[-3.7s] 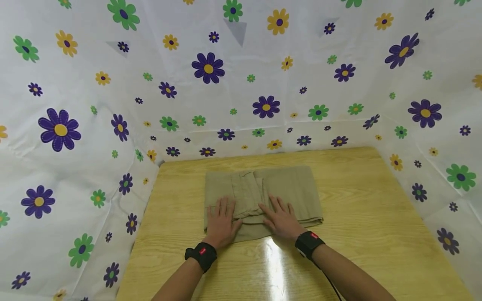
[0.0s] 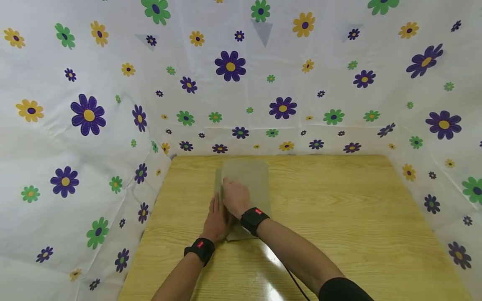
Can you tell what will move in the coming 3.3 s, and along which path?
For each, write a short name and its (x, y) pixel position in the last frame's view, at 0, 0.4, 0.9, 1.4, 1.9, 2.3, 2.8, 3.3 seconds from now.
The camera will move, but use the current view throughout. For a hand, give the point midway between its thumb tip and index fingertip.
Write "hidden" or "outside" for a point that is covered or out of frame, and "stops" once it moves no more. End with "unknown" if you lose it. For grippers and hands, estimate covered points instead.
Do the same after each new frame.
right hand: (219, 185) (222, 193) (222, 202) (218, 211) (220, 210) (239, 197) (248, 194) (253, 194)

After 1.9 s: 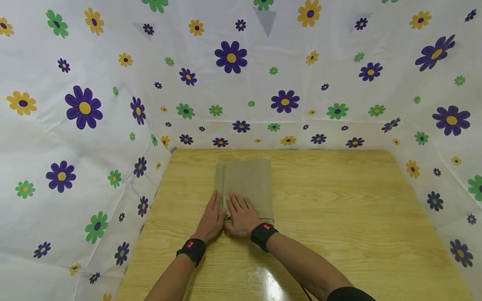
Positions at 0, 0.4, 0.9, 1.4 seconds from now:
right hand: (220, 205) (239, 192) (249, 189) (253, 190)

